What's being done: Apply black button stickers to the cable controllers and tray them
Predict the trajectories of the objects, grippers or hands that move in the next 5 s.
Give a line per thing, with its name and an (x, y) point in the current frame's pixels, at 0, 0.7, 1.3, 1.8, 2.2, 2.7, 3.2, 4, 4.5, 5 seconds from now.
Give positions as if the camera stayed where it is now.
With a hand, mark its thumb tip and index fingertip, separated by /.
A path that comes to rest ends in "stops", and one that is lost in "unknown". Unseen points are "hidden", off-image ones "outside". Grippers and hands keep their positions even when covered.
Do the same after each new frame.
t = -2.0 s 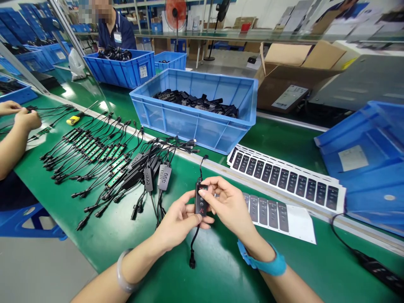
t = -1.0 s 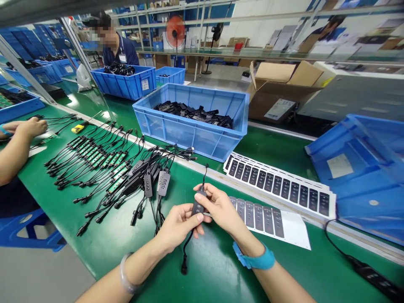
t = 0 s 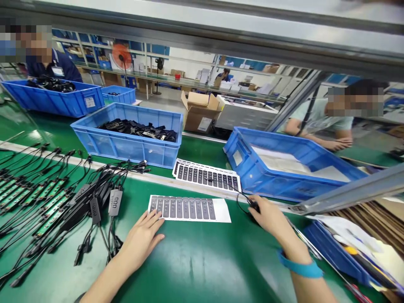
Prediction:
black cable controller: hidden hidden (133, 203) (144, 209) (145, 210) (146, 211) (147, 211) (143, 211) (186, 187) (259, 220)
black button sticker: (211, 210) (220, 192) (152, 196) (146, 208) (145, 209) (145, 210) (146, 210) (142, 210) (186, 187) hidden
white sticker backing sheet: (189, 209) (184, 206) (179, 203) (179, 203) (179, 203) (179, 203) (179, 203) (179, 203) (179, 203) (181, 207)
left hand: (161, 232)/(167, 220) (151, 224)/(156, 211) (137, 207)/(136, 206) (152, 221)/(149, 202) (154, 221)/(151, 204) (153, 219)/(152, 202) (154, 218)/(153, 204) (148, 209)/(153, 218) (123, 199)/(124, 197) (151, 221)/(158, 212)
right hand: (250, 205)/(246, 198) (227, 189)/(228, 190) (156, 187)/(159, 186) (144, 201)/(146, 197) (143, 204)/(144, 200) (144, 204)/(143, 200) (145, 204)/(148, 186) (142, 207)/(140, 199) (181, 177)/(176, 172) (256, 212)/(249, 204)

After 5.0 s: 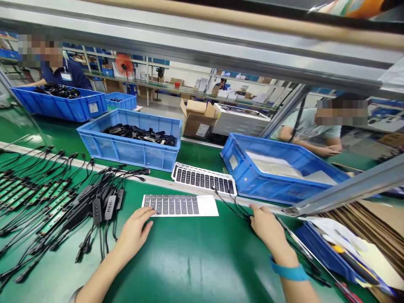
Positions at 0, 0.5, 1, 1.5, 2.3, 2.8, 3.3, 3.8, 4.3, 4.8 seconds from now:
black cable controller: (97, 210) (97, 210) (97, 210) (114, 210) (145, 208) (147, 211) (148, 210) (148, 211) (149, 210) (149, 207)
black button sticker: (195, 205) (195, 205) (198, 211) (190, 186) (150, 210) (149, 212) (150, 211) stops
left hand: (151, 221)/(157, 212) (148, 226)/(157, 216) (147, 225)/(156, 217) (104, 214)/(89, 207) (154, 222)/(153, 204) (155, 225)/(156, 205) (155, 220)/(157, 205) (158, 221)/(157, 204) (158, 217)/(159, 218) (152, 210)/(158, 215)
right hand: (250, 213)/(244, 205) (199, 194)/(199, 198) (199, 202)/(202, 203) (198, 182)/(200, 182) (150, 199)/(155, 198) (148, 202)/(151, 201) (148, 203)/(151, 202) (148, 204)/(152, 201) (146, 205)/(146, 204) (148, 204)/(144, 198)

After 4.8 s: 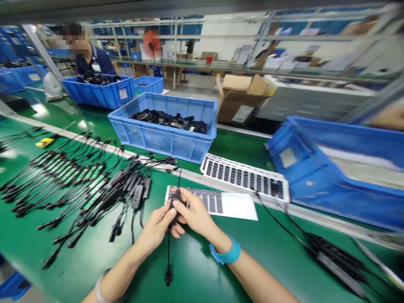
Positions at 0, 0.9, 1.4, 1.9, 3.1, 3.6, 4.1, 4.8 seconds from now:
black cable controller: (175, 205) (341, 264) hidden hidden hidden hidden hidden hidden
black cable controller: (136, 197) (136, 197) (136, 197) (150, 197) (175, 207) (175, 208) (175, 204) (174, 204)
black button sticker: (219, 203) (219, 203) (238, 190) (184, 193) (178, 207) (177, 208) (176, 204) (175, 204)
white sticker backing sheet: (213, 203) (209, 206) (205, 207) (211, 206) stops
left hand: (179, 208)/(184, 212) (172, 216)/(179, 209) (163, 209)/(166, 202) (157, 200)/(155, 200) (183, 221)/(182, 203) (183, 219)/(183, 202) (184, 219)/(183, 207) (177, 208)/(183, 215)
right hand: (174, 200)/(169, 192) (258, 205)/(253, 200) (244, 183)/(243, 185) (188, 185)/(192, 186) (173, 198)/(176, 195) (173, 199)/(175, 195) (169, 208)/(175, 187) (173, 202)/(169, 198)

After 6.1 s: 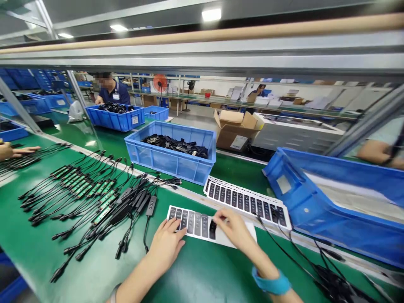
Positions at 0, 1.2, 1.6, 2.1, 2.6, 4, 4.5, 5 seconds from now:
black cable controller: (151, 205) (185, 226) (187, 228) (187, 229) (187, 231) (180, 227) (297, 213) hidden
black button sticker: (213, 228) (187, 222) (187, 223) (187, 224) (187, 226) (183, 225) hidden hidden
white sticker backing sheet: (208, 227) (215, 218) (215, 218) (215, 218) (215, 218) (215, 218) (212, 222) (210, 226)
left hand: (179, 240)/(188, 231) (193, 239)/(188, 217) (194, 238)/(190, 217) (194, 240)/(189, 217) (193, 238)/(188, 219) (190, 226)/(190, 237) unknown
right hand: (214, 215)/(215, 220) (186, 214)/(188, 212) (186, 215)/(187, 213) (186, 215)/(187, 213) (186, 218)/(186, 214) (179, 221)/(179, 223) (302, 219)/(294, 202) (301, 252)/(296, 236)

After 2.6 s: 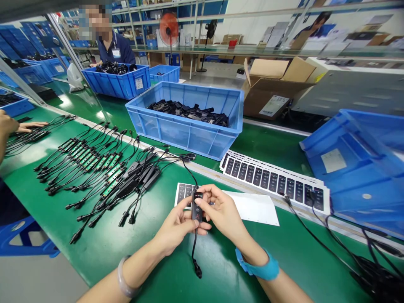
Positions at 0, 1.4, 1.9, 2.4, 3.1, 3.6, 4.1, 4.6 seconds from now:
black cable controller: (197, 208) (190, 203) (361, 202) hidden hidden hidden hidden hidden
black cable controller: hidden hidden hidden hidden hidden (161, 179) (192, 202) (195, 206)
black button sticker: (220, 201) (220, 201) (220, 201) (220, 201) (239, 187) (217, 189) (200, 204) (197, 206)
white sticker backing sheet: (235, 205) (235, 205) (230, 208) (227, 210) (230, 219) (236, 208) stops
left hand: (204, 221)/(198, 198) (202, 209)/(200, 217) unknown
right hand: (196, 199)/(197, 194) (189, 200)/(189, 202) (381, 215)/(370, 191) (348, 246)/(344, 227) (249, 184)/(247, 186) (229, 182)/(228, 182) (200, 192)/(202, 190) (196, 196)/(197, 193)

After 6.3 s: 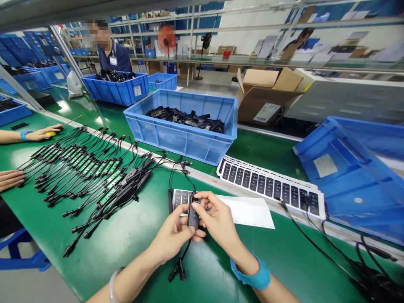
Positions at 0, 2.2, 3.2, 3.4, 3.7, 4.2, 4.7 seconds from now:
black cable controller: (194, 215) outside hidden hidden hidden hidden hidden
black cable controller: (170, 201) (170, 201) (170, 201) (163, 200) (153, 198) (184, 212) (197, 215)
black button sticker: (207, 205) (207, 205) (215, 204) (225, 189) (216, 190) (207, 206) (199, 215)
white sticker backing sheet: (232, 210) (215, 211) (220, 217) stops
left hand: (202, 226)/(197, 208) (184, 210)/(185, 200) (176, 212)/(185, 207) (150, 197)/(152, 191) (161, 191)/(159, 190) (193, 214)/(187, 203) (204, 233)/(198, 205)
right hand: (193, 202)/(193, 199) outside (226, 193)/(224, 199) (245, 185)/(238, 187) (229, 187)/(229, 185) (212, 192)/(214, 193) (197, 203)/(201, 201)

